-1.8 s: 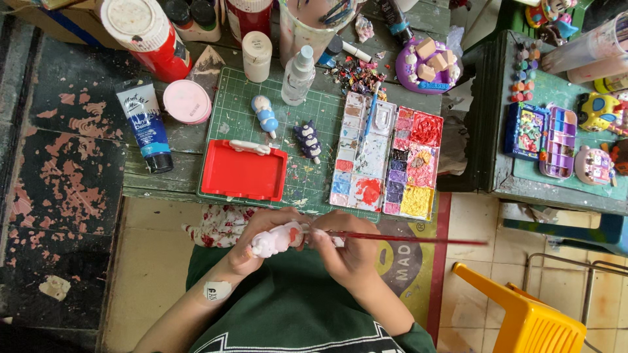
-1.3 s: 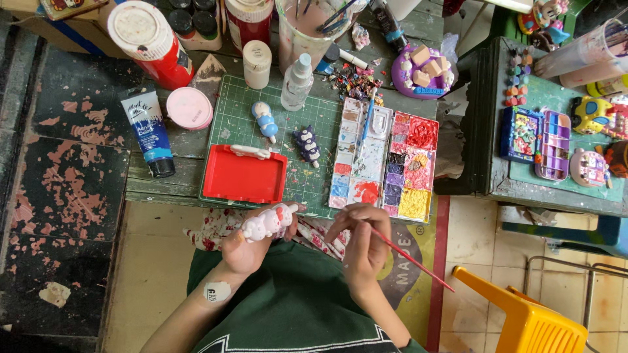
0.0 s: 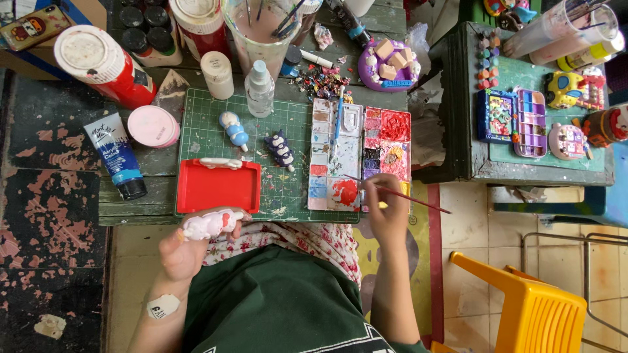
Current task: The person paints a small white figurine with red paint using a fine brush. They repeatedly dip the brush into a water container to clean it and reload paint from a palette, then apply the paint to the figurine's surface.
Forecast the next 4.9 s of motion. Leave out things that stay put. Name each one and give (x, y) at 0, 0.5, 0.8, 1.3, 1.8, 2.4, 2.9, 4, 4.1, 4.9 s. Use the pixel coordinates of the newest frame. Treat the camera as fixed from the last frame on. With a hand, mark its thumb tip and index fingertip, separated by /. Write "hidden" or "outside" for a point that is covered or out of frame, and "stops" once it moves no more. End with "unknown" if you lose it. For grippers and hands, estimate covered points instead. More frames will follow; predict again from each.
small white figurine with red details: (211, 225) (228, 213) (237, 215) (242, 218) stops
fine paintbrush with red handle: (397, 194) (369, 178) (371, 179) (369, 168) stops
left hand: (181, 225)/(245, 209) (200, 214)/(248, 204) (205, 218)/(259, 208) (211, 219)/(264, 209) (218, 216)/(266, 211) stops
right hand: (367, 184)/(369, 183) (341, 174)/(345, 172) (343, 175)/(346, 173) (338, 169)/(343, 168) (333, 166)/(340, 165) (335, 166)/(338, 165) (338, 170)/(340, 168) stops

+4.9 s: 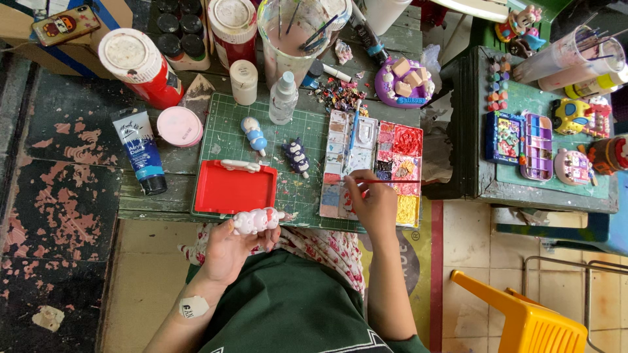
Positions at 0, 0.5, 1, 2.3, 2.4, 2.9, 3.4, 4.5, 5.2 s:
small white figurine with red details: (256, 221) (255, 220) (250, 216) (279, 220) stops
fine paintbrush with red handle: (378, 180) (378, 175) (379, 198) (341, 283) (341, 283) (342, 282) (347, 282) (342, 286) (340, 287)
left hand: (228, 215)/(280, 215) (229, 215)/(280, 214) (217, 205)/(272, 216) (249, 225)/(303, 218) (249, 221)/(307, 216) (248, 222)/(308, 218) (248, 223)/(307, 218) (248, 224)/(305, 219) (248, 222)/(303, 224)
right hand: (348, 179)/(351, 179) (348, 175)/(352, 174) (353, 187)/(353, 183) (306, 249)/(304, 245) (305, 250)/(303, 246) (306, 251)/(307, 248) (309, 253)/(307, 250) (304, 255)/(303, 254) (303, 254)/(300, 253)

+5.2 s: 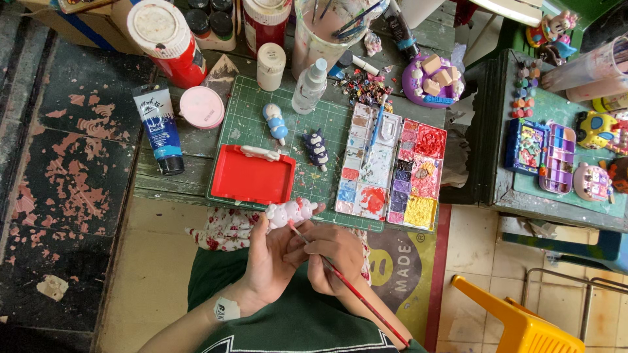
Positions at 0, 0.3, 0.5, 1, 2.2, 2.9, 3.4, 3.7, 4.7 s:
fine paintbrush with red handle: (349, 284) (351, 283) (352, 282) (354, 282) (356, 283) (363, 285) stops
left hand: (259, 211)/(313, 217) (259, 213)/(315, 213) (261, 211)/(317, 213) (259, 212)/(312, 211) (262, 217)/(308, 211) (269, 222)/(311, 210) stops

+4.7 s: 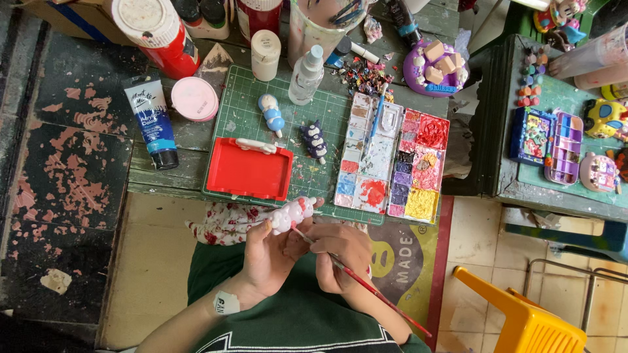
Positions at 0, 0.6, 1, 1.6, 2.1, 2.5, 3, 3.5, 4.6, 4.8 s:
small white figurine with red details: (291, 215) (291, 214) (289, 211) (290, 211) (294, 207) (288, 204) (288, 217) (296, 230) (310, 231) (302, 220)
fine paintbrush with red handle: (361, 281) (361, 281) (357, 280) (362, 281) (359, 278) (380, 271) (357, 233) (345, 231) (367, 225) (380, 235)
left hand: (265, 217)/(312, 204) (264, 218)/(308, 204) (254, 209)/(309, 206) (254, 211)/(315, 212) (265, 207)/(315, 201) (256, 196)/(318, 205) (263, 196)/(302, 219) (291, 219)/(300, 242) (320, 261)/(307, 199) (318, 250)/(291, 188)
right hand: (319, 246)/(317, 245) (323, 245)/(321, 242) (318, 246)/(318, 247) (321, 246)/(319, 246) (322, 240)/(323, 239) (350, 223)/(344, 219) (315, 232)/(328, 209) (301, 234)/(312, 209) (332, 205)/(330, 189) (393, 222)/(374, 209)

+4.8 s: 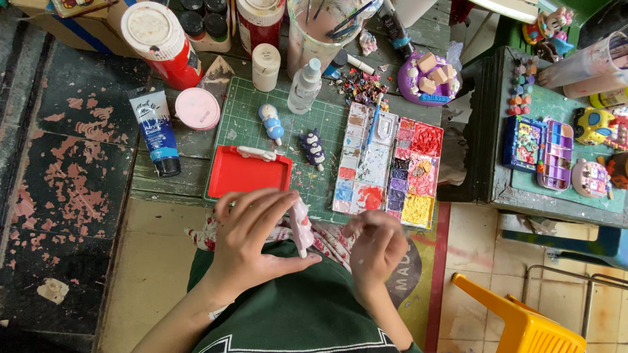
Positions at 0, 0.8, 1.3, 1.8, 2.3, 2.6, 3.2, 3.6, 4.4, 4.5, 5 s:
fine paintbrush with red handle: (378, 240) (395, 255) (389, 264) (389, 263) (390, 263) (391, 264) (389, 265) (387, 267) (389, 265) (391, 265) (400, 258)
left hand: (317, 255)/(290, 194) (321, 257)/(299, 210) (322, 255)/(298, 211) (320, 254)/(297, 210) (322, 255)/(297, 210) (320, 256)/(297, 210) (321, 250)/(299, 208) (320, 251)/(300, 208) (320, 253)/(298, 208) (320, 253)/(296, 208) (317, 254)/(291, 203)
right hand: (390, 228)/(372, 215) (343, 238)/(348, 233) (340, 239)/(349, 236) (338, 239)/(346, 235) (337, 240)/(346, 235) (339, 238)/(347, 233) (337, 238)/(346, 233) (337, 239)/(344, 234) (337, 240)/(346, 235) (342, 238)/(349, 233) (353, 230)/(358, 226)

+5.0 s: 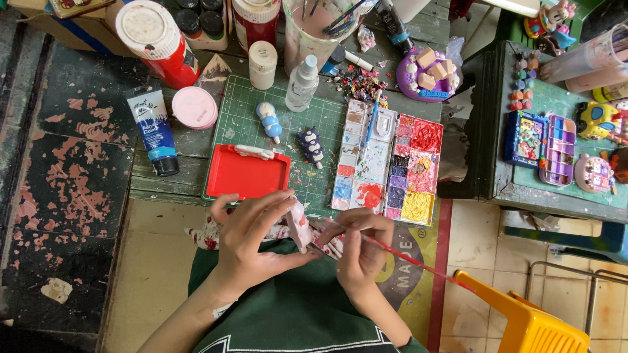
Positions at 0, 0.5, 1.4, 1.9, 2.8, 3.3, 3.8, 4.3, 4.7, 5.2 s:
small white figurine with red details: (298, 226) (299, 228) (293, 227) (288, 236) (284, 243) (255, 206) (271, 218) (273, 221) (273, 223) (286, 237)
fine paintbrush with red handle: (400, 255) (385, 260) (401, 240) (379, 274) (380, 299) (407, 197) (393, 183) (387, 179) (388, 181) (378, 227)
left hand: (316, 252)/(290, 201) (316, 251)/(289, 208) (306, 269)/(283, 198) (312, 250)/(283, 226) (306, 249)/(274, 249) (272, 242)/(244, 167) (290, 247)/(257, 194) (292, 247)/(257, 201) (292, 248)/(258, 205) (307, 265)/(269, 219)
right hand: (353, 228)/(358, 224) (331, 241)/(340, 234) (360, 224)/(366, 223) (336, 255)/(339, 249) (331, 275)/(335, 278) (377, 183)/(373, 182) (362, 174)/(363, 172) (358, 172)/(359, 171) (359, 173)/(359, 171) (347, 221)/(347, 220)

